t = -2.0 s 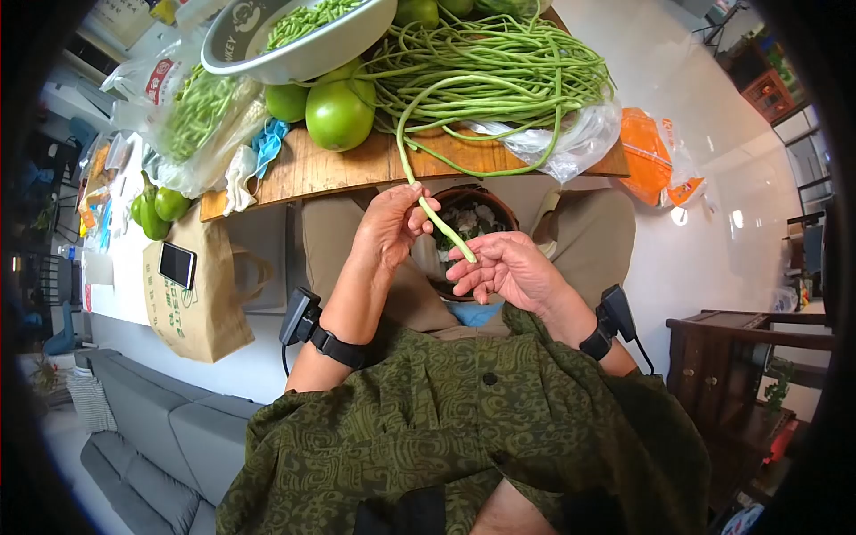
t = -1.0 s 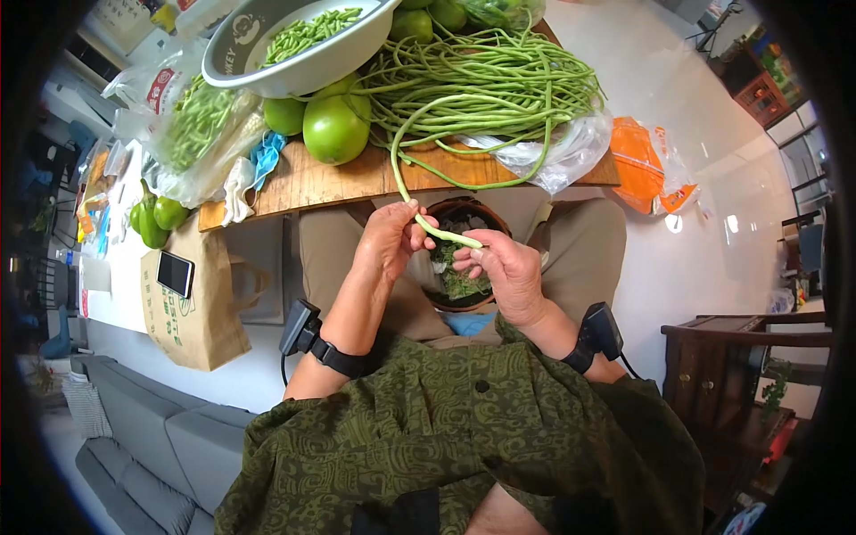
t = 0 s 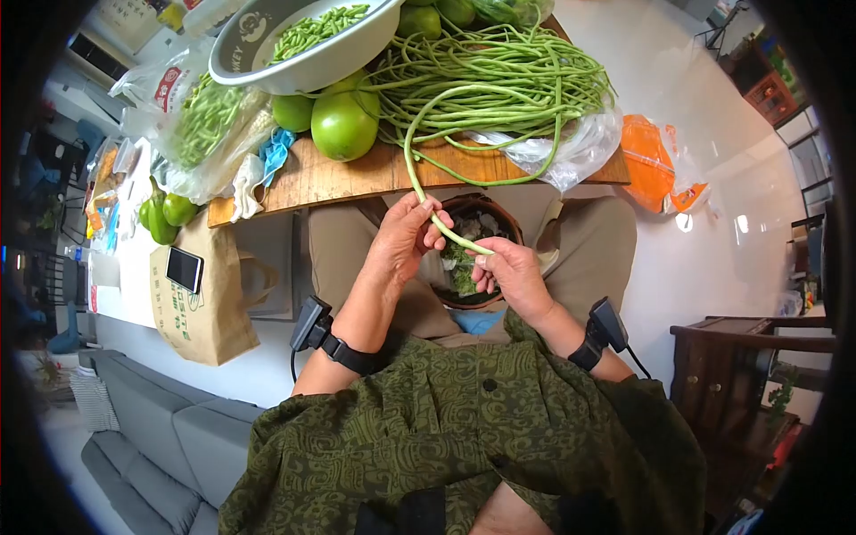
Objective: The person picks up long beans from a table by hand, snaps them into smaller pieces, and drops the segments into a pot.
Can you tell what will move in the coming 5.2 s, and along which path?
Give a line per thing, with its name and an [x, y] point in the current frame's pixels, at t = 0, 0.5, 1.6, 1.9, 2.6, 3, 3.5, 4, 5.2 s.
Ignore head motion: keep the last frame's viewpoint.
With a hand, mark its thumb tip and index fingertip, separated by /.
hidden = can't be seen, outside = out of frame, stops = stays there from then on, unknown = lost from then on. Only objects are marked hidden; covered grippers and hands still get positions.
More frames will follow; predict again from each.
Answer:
long green bean: [408, 140] [410, 143] [425, 140] [429, 145] [438, 141] [444, 143] [449, 144] [466, 151] [409, 135]
handful of snapped bean pieces: hidden hidden [486, 260] [484, 261] [489, 260] [492, 260] [494, 267] hidden [489, 242]
left hand: [429, 200]/[436, 205] [451, 221]/[452, 226] [472, 227]/[472, 236] [456, 212]/[460, 231] [474, 221]/[479, 237] [473, 225]/[471, 235] [478, 235]/[475, 245] [489, 242]/[482, 247] [424, 172]/[435, 175]
right hand: [483, 254]/[471, 255] [481, 256]/[468, 267] [483, 241]/[476, 255] [481, 251]/[475, 262] [497, 238]/[497, 252] [484, 245]/[481, 252] [484, 254]/[482, 263] [494, 240]/[497, 245] [485, 253]/[482, 250]

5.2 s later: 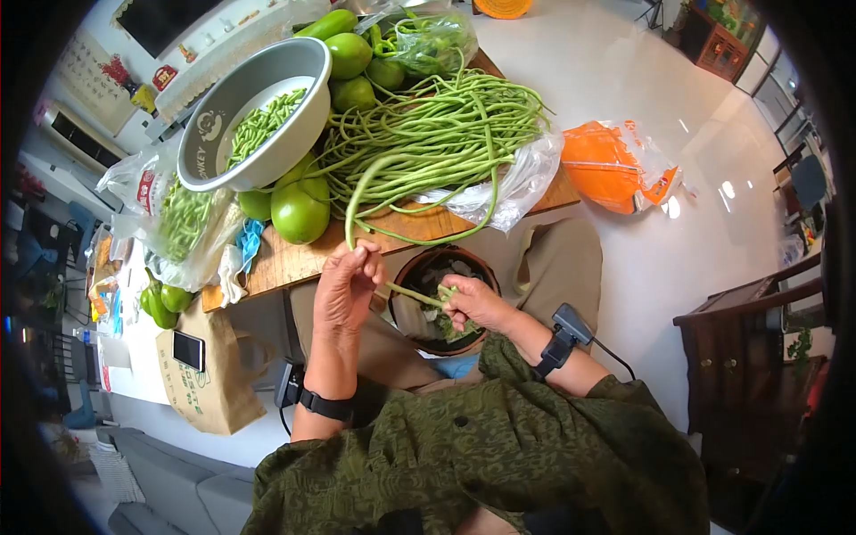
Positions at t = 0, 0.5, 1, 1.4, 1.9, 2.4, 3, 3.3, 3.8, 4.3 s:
long green bean: [350, 214] [263, 280] [285, 337] [300, 344] [290, 337] [289, 338] [294, 340] stops
handful of snapped bean pieces: [448, 293] [437, 304] [439, 298] [435, 302] [438, 304] [435, 314] [434, 304] [443, 292] [440, 300] [439, 303]
left hand: [361, 249]/[374, 248] [311, 308]/[322, 303] [315, 345]/[341, 334] [367, 370]/[385, 376] [420, 335]/[426, 338] [423, 334]/[422, 332] [427, 313]/[425, 314] [426, 300]/[429, 300] [409, 301]/[413, 299] [427, 310]/[417, 308]
right hand: [446, 304]/[442, 302] [435, 318]/[433, 318] [437, 310]/[436, 311] [433, 314]/[432, 316] [435, 313]/[433, 318] [436, 321]/[436, 328] [430, 313]/[440, 308] [436, 297]/[439, 304] [434, 300]/[433, 308] [435, 302]/[432, 310]

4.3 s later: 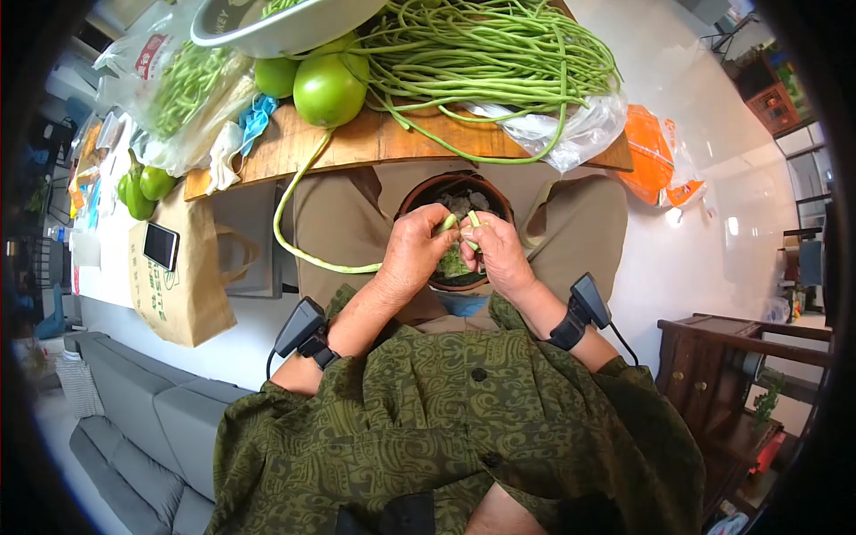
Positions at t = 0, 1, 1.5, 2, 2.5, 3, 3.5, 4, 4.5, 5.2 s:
handful of snapped bean pieces: [473, 230] [478, 226] [474, 226] [474, 220] [468, 221] [460, 215] [487, 201] outside hidden hidden
left hand: [459, 235]/[447, 229] [455, 230]/[444, 226] [456, 229]/[448, 226] [457, 229]/[453, 233] [449, 228]/[449, 230] [440, 222]/[440, 224] [433, 221]/[436, 224] [441, 224]/[436, 220] [433, 227]/[433, 202] [465, 284]/[463, 277]
right hand: [469, 228]/[463, 236] [477, 219]/[470, 228] [466, 228]/[463, 234] [467, 226]/[463, 231] [463, 210]/[458, 214] [454, 218]/[451, 215] [481, 195]/[479, 195] outside [431, 221]/[418, 204] [468, 214]/[464, 209]

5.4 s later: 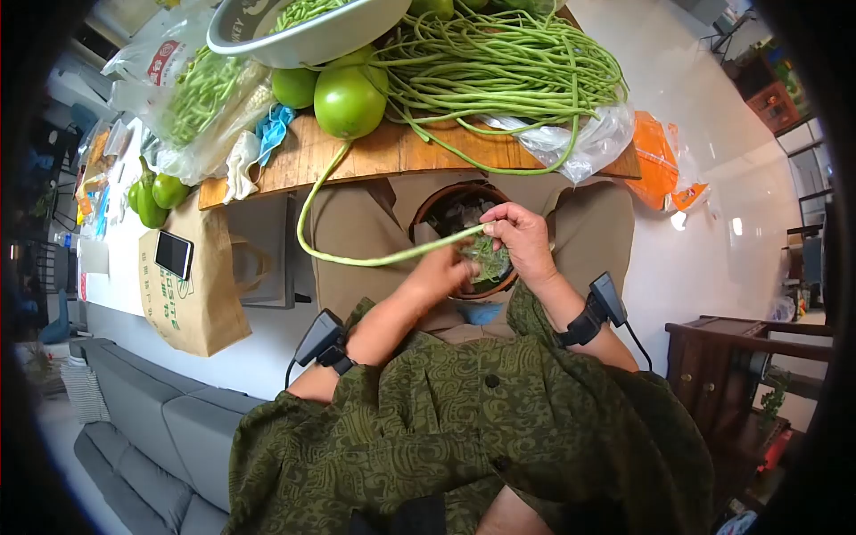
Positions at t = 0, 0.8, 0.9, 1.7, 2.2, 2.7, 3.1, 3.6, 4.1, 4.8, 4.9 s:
long green bean: [324, 257] [326, 235] [327, 236] [324, 240] [325, 241] [332, 248] [328, 246] [341, 248] [340, 240] [358, 242] [346, 241]
left hand: [476, 274]/[478, 250] [451, 237]/[451, 238] [454, 240]/[454, 241] [455, 233]/[455, 237] [451, 232]/[447, 237] [462, 242]/[454, 249] [470, 239]/[464, 244] [429, 222]/[439, 227] [448, 235]/[451, 241] [467, 238]/[461, 242] [459, 232]/[453, 232]
right hand: [488, 225]/[484, 220] [473, 251]/[464, 252] [471, 252]/[467, 253] [467, 236]/[468, 245] [466, 249]/[468, 245] [464, 254]/[473, 252] [478, 228]/[475, 243] [475, 233]/[474, 241] [469, 249]/[463, 252] [479, 224]/[478, 234] [477, 224]/[474, 231]

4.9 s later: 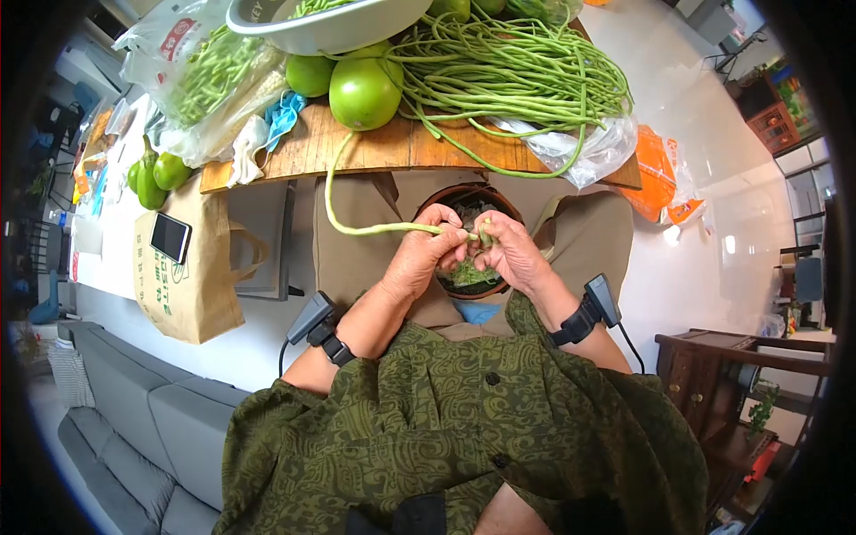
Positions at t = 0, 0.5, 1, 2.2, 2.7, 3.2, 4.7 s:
long green bean: [352, 231] [363, 236] [363, 229] [378, 232] [382, 216] [411, 208] [444, 183]
left hand: [466, 229]/[460, 229] [445, 224]/[443, 229] [455, 230]/[451, 236] [450, 227]/[448, 230] [458, 230]/[456, 237] [475, 237]/[472, 240] [466, 246]/[460, 249]
right hand: [483, 222]/[480, 229] [481, 234]/[484, 235] [473, 247]/[470, 243] [483, 233]/[482, 235] [474, 247]/[470, 249] [486, 229]/[486, 236] [474, 243]/[479, 242]

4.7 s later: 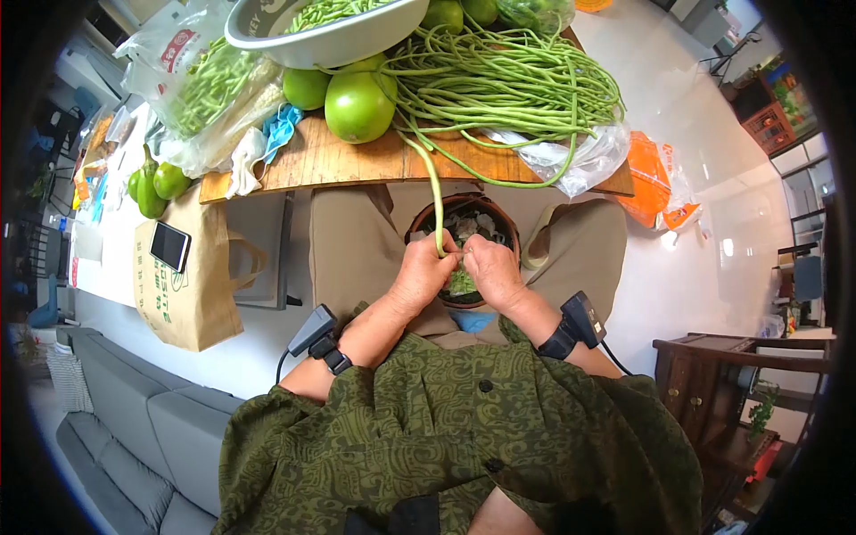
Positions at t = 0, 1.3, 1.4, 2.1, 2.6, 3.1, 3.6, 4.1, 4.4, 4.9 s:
long green bean: [437, 194] [451, 195] [450, 194] [450, 197] [452, 199] [451, 195] [455, 198] [438, 224] [406, 218] [412, 215]
handful of snapped bean pieces: hidden [466, 257] [469, 253] [479, 252] [480, 262] [481, 268] [473, 258] [482, 256] [487, 256] outside
left hand: [459, 255]/[453, 259] [455, 242]/[449, 247] [457, 241]/[452, 245] [468, 247]/[465, 250] [458, 235]/[460, 248] [461, 237]/[461, 246] [457, 234]/[454, 240] [468, 248]/[463, 252] [446, 231]/[443, 234] [455, 244]/[451, 247]
right hand: [467, 252]/[473, 252] [467, 254]/[469, 256] [470, 250]/[473, 252] [478, 244]/[475, 244] [476, 241]/[476, 249] [472, 248]/[470, 251] [466, 261]/[463, 262] [478, 246]/[477, 249] [483, 237]/[472, 238] outside

